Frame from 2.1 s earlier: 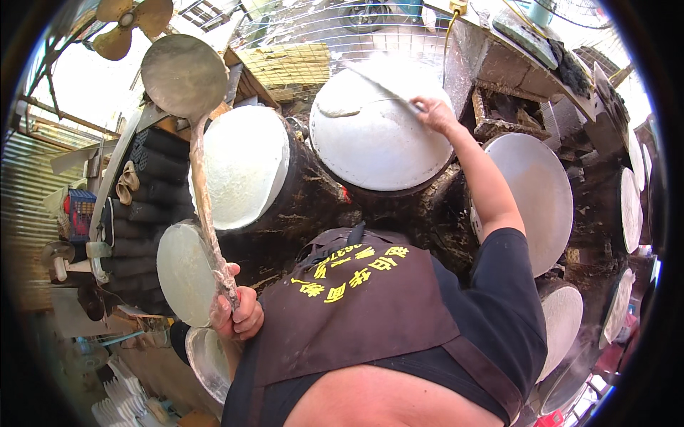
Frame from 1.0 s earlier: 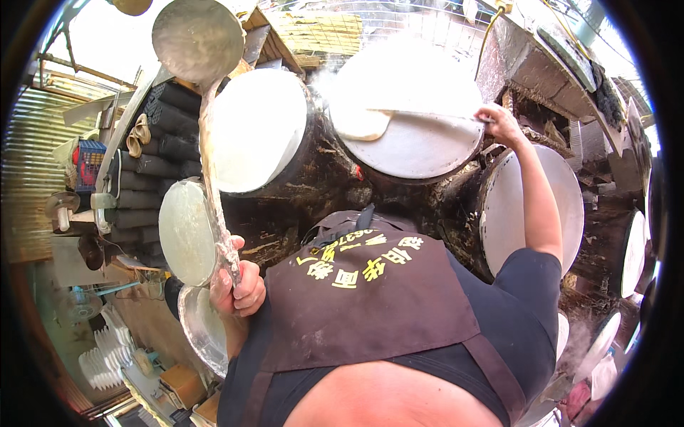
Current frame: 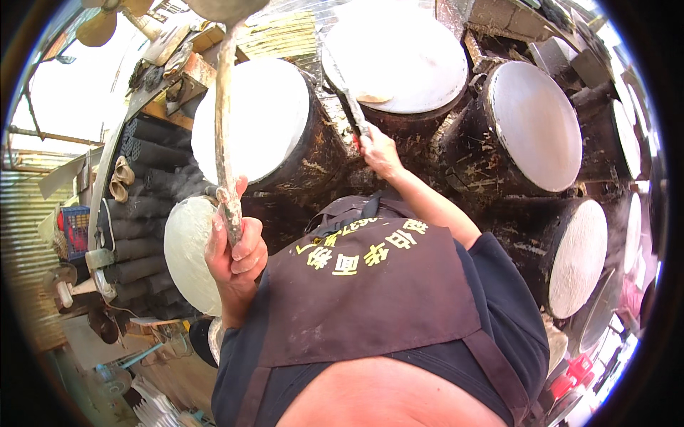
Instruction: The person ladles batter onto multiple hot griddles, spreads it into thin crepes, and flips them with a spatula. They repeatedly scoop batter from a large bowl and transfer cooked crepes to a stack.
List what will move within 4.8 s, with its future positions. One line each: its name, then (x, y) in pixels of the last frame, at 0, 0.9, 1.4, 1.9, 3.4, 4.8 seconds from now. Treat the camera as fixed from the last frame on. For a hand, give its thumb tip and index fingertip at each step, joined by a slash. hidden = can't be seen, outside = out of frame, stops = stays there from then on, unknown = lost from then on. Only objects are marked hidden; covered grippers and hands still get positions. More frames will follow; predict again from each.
long-handled metal ladle: (223, 91) (319, 71) (369, 35) (379, 51) (376, 84) (393, 106)
long thin metal spreading spatula: (347, 96) (443, 103) (453, 76) (460, 95) (419, 69) (415, 128)
left hand: (213, 217)/(238, 175) (265, 210)/(298, 173) (297, 168)/(334, 134) (324, 168)/(346, 140) (333, 197)/(354, 168) (364, 111)/(370, 113)
right hand: (361, 137)/(360, 125) (455, 144)/(456, 129) (461, 98)/(459, 84) (458, 119)/(463, 99) (434, 88)/(423, 69) (422, 169)/(430, 146)

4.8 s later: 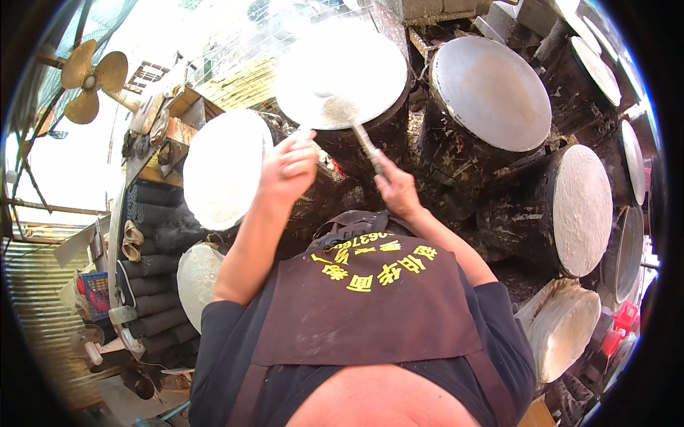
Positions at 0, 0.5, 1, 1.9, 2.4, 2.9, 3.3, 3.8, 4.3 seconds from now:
long-handled metal ladle: (318, 124) (314, 132) (435, 90) (449, 11) (372, 15) (297, 28) (294, 19) (311, 34) (327, 47)
long thin metal spreading spatula: (361, 137) (388, 131) (472, 130) (524, 135) (524, 104) (517, 85) (512, 79) (495, 65) (477, 76)
left hand: (297, 136)/(299, 136) (285, 180)/(297, 161) (405, 120)/(414, 108) (426, 50)/(427, 31) (304, 83)/(329, 70) (241, 114)/(271, 97) (241, 111)/(270, 93) (263, 133)/(289, 113) (287, 157)/(315, 136)
right hand: (380, 173)/(379, 149) (406, 175)/(401, 151) (478, 217)/(489, 189) (499, 182)/(518, 166) (507, 143)/(518, 126) (510, 128)/(515, 108) (507, 120)/(509, 99) (507, 115)/(504, 93) (509, 118)/(499, 97)

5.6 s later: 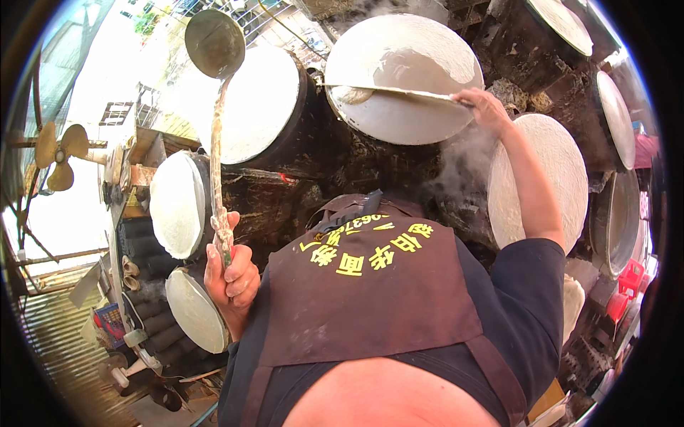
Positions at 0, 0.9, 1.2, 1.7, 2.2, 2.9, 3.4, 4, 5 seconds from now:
long-handled metal ladle: (217, 126) (203, 146) (236, 152) (261, 151) (270, 139) (295, 102) (301, 95) (293, 109) hidden
long thin metal spreading spatula: (401, 92) (372, 139) (418, 168) (418, 161) (438, 154) (484, 99) (484, 90) (470, 101) (401, 70)
left hand: (209, 244)/(231, 210) (180, 233)/(204, 207) (196, 227)/(223, 207) (213, 242)/(239, 216) (220, 250)/(250, 220) (224, 237)/(264, 201) (226, 235)/(264, 201) (223, 238)/(262, 207) unknown
right hand: (472, 106)/(454, 97) (372, 181)/(377, 161) (413, 220)/(420, 200) (421, 229)/(427, 209) (446, 216)/(452, 194) (474, 147)/(485, 131) (466, 145)/(479, 126) (461, 140)/(471, 116) (422, 120)/(414, 95)

